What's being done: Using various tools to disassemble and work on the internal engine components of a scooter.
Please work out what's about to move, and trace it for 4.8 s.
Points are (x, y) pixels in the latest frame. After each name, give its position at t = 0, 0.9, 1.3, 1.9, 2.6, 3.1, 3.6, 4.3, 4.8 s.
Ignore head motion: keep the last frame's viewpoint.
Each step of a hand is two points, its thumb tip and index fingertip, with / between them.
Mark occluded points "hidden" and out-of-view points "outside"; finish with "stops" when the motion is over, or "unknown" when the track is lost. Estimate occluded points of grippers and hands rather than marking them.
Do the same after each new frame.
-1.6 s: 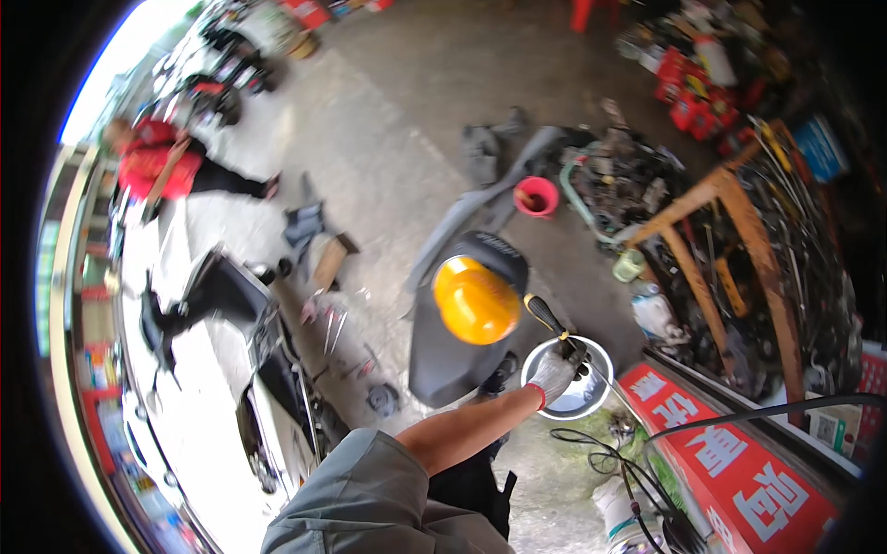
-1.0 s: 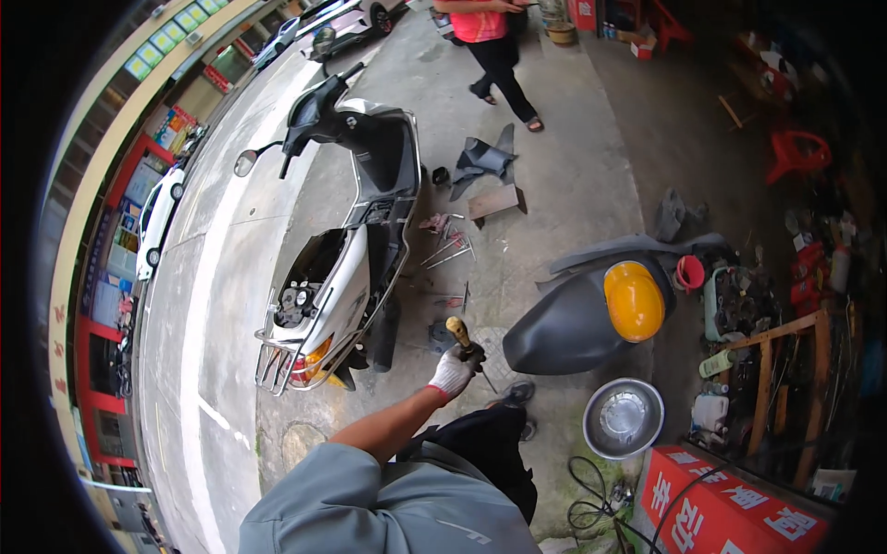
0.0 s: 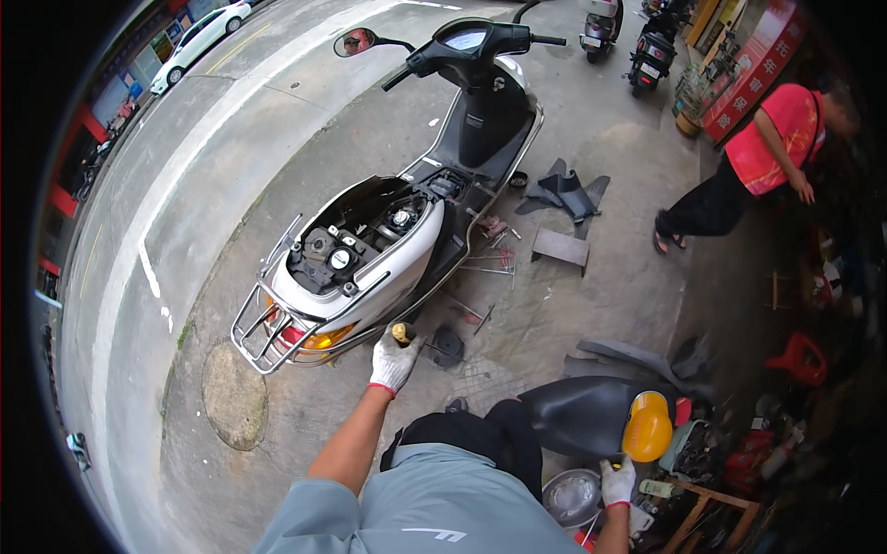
long yellow-and-black screwdriver: (403, 335) (399, 195) (375, 189) (370, 208) (370, 204) (369, 200) stops
red-handled screwdriver with yellow cap: (607, 496) (637, 270) (621, 234) (593, 191) (594, 187) (592, 187) (590, 187) (586, 189) (582, 187)
left hand: (421, 339)/(408, 333) (393, 195)/(377, 198) (372, 190)/(356, 197) (373, 203)/(359, 214) (373, 202)/(361, 208) (371, 198)/(360, 202) (365, 187)/(356, 201) (365, 190)/(358, 191) (365, 195)/(354, 202)
right hand: (606, 463)/(612, 460) (617, 255)/(619, 255) (603, 221)/(605, 221) (572, 182)/(574, 183) (572, 180)/(575, 180) (571, 181)/(573, 181) (569, 180)/(572, 180) (565, 182)/(567, 182) (562, 181)/(564, 180)

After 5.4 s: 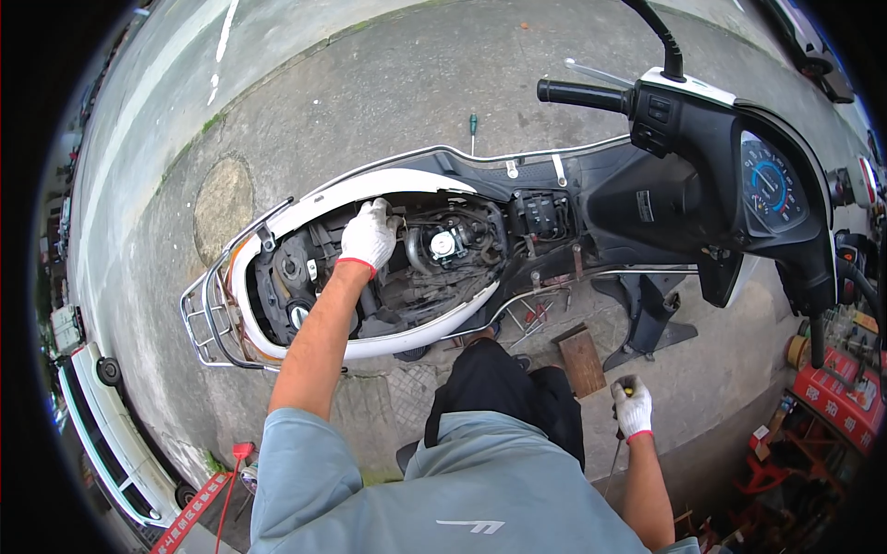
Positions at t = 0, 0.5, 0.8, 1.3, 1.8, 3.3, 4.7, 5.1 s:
long yellow-and-black screwdriver: (392, 216) (386, 218) (401, 228) (389, 234) (387, 230) hidden (375, 239) (379, 236)
red-handled screwdriver with yellow cap: (622, 420) (529, 281) (418, 230) hidden hidden hidden hidden hidden
left hand: (394, 222)/(385, 207) (406, 219)/(395, 205) (423, 228)/(413, 215) (425, 228)/(420, 213) (425, 227)/(423, 215) (417, 231)/(411, 219) (407, 226)/(409, 215) (415, 228)/(411, 219)
right hand: (618, 384)/(618, 385) (520, 277)/(519, 271) (414, 228)/(394, 213) (393, 229)/(388, 217) (389, 225)/(392, 211) (385, 234)/(389, 226) (378, 238)/(380, 224) (384, 237)/(379, 222)

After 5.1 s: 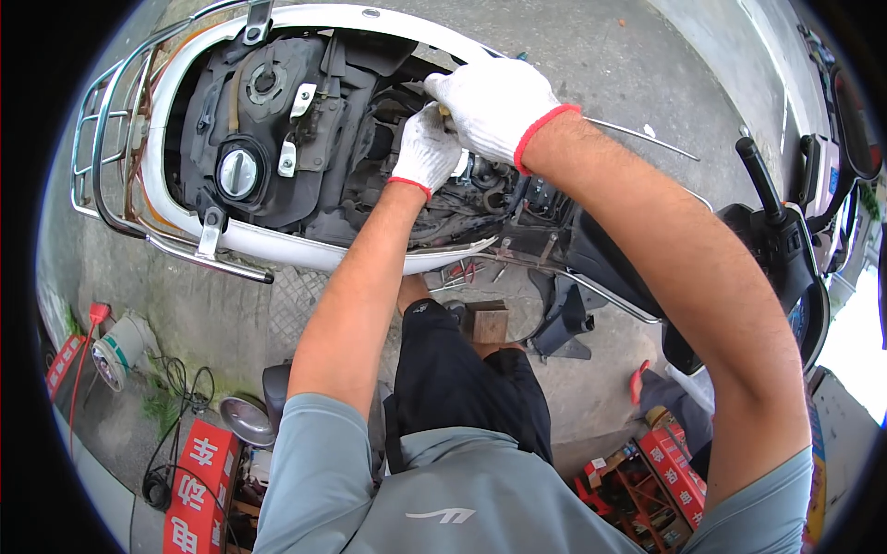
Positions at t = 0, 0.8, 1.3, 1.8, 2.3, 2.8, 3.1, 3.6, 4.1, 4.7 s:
red-handled screwdriver with yellow cap: hidden hidden (495, 133) (619, 326) (649, 331) (606, 309) (563, 320) (493, 284) (471, 267) (471, 267)
left hand: (457, 127)/(457, 113) (439, 100)/(455, 88) (460, 124)/(456, 112) (431, 153)/(417, 131) (447, 237)/(445, 228) (433, 217)/(418, 214) (440, 220)/(428, 216) (431, 243)/(440, 241) (383, 232)/(367, 208) (428, 204)/(414, 190)
right hand: (446, 116)/(450, 93) (452, 112)/(449, 91) (483, 132)/(484, 94) (607, 327)/(616, 307) (647, 344)/(660, 326) (618, 316)/(621, 304) (577, 316)/(576, 307) (502, 295)/(501, 291) (489, 269)/(494, 267) (494, 261)/(503, 256)

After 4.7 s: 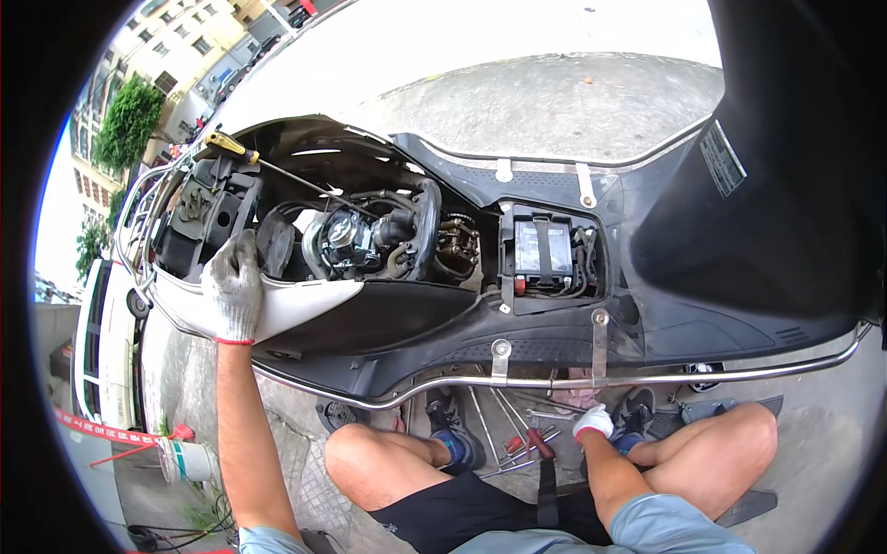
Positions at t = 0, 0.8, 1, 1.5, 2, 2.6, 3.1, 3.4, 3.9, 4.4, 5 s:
dark L-shaped socket wrench: (557, 406) (564, 403) (530, 291) (470, 205) (469, 172) (481, 193) (481, 188) (480, 188) (480, 184) (483, 192) (485, 183)
left hand: (245, 239)/(246, 236) (347, 283)/(349, 266) (449, 331)/(449, 303) (404, 180)/(404, 166) (429, 108)/(424, 101) (452, 84)/(462, 103) (431, 80)/(441, 104) (429, 78)/(438, 103) (430, 79)/(438, 106) stops
right hand: (583, 422)/(598, 413) (608, 408)/(601, 390) (602, 327)/(595, 298) (503, 230)/(509, 227) (490, 231)/(495, 231) (483, 238)/(487, 237) (482, 231)/(489, 232) (485, 231)/(491, 231) (495, 208)/(488, 211) (492, 208)/(491, 211) (530, 204)/(510, 214)

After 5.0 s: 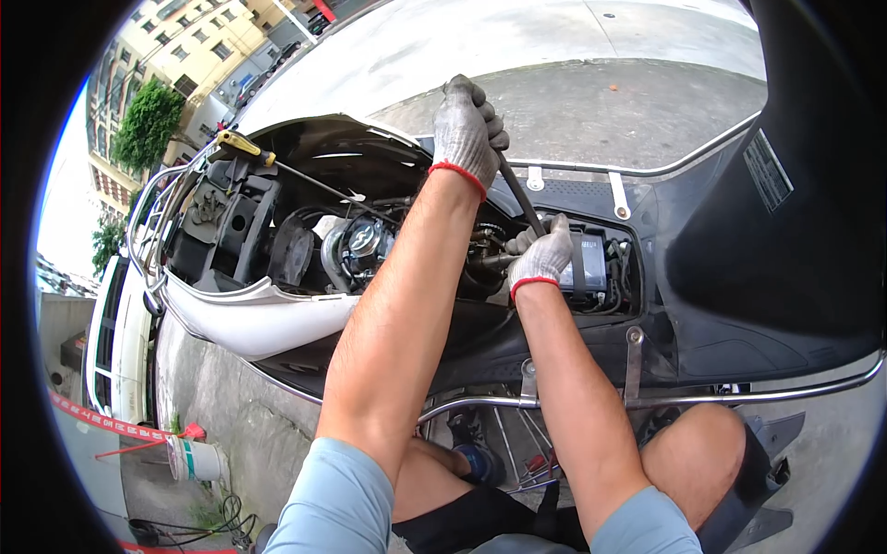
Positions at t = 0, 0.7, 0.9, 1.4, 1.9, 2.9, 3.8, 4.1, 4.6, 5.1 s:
dark L-shaped socket wrench: (518, 191) (518, 193) (517, 193) (508, 206) (511, 261) (509, 198) (520, 193) (518, 237) (504, 239) (519, 183)
left hand: (468, 79)/(471, 102) (468, 80)/(469, 103) (465, 81)/(470, 102) (432, 106)/(449, 139) (418, 240)/(444, 296) (448, 80)/(459, 120) (468, 84)/(473, 115) (440, 200)/(465, 249) (414, 167)/(431, 228) (482, 82)/(488, 101)

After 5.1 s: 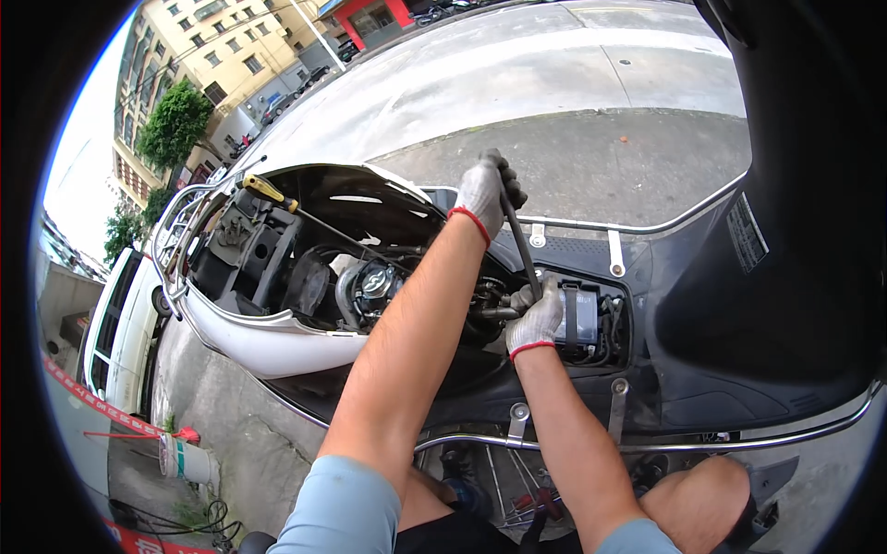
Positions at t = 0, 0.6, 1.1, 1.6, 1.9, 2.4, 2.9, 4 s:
dark L-shaped socket wrench: (520, 241) (515, 326) (497, 290) (529, 252) (527, 250) (511, 315) (531, 327) (522, 248)
left hand: (491, 145)/(495, 164) (448, 329)/(462, 365) (411, 214)/(421, 258) (510, 156)/(514, 158) (518, 154)/(519, 161) (461, 306)/(473, 334) (496, 380)/(502, 370) (507, 182)/(512, 191)
right hand: (555, 274)/(536, 284) (550, 269)/(540, 293) (559, 274)/(545, 285) (560, 277)/(544, 294) (554, 276)/(539, 290) (545, 265)/(535, 284) (573, 264)/(558, 280) (567, 267)/(549, 275)

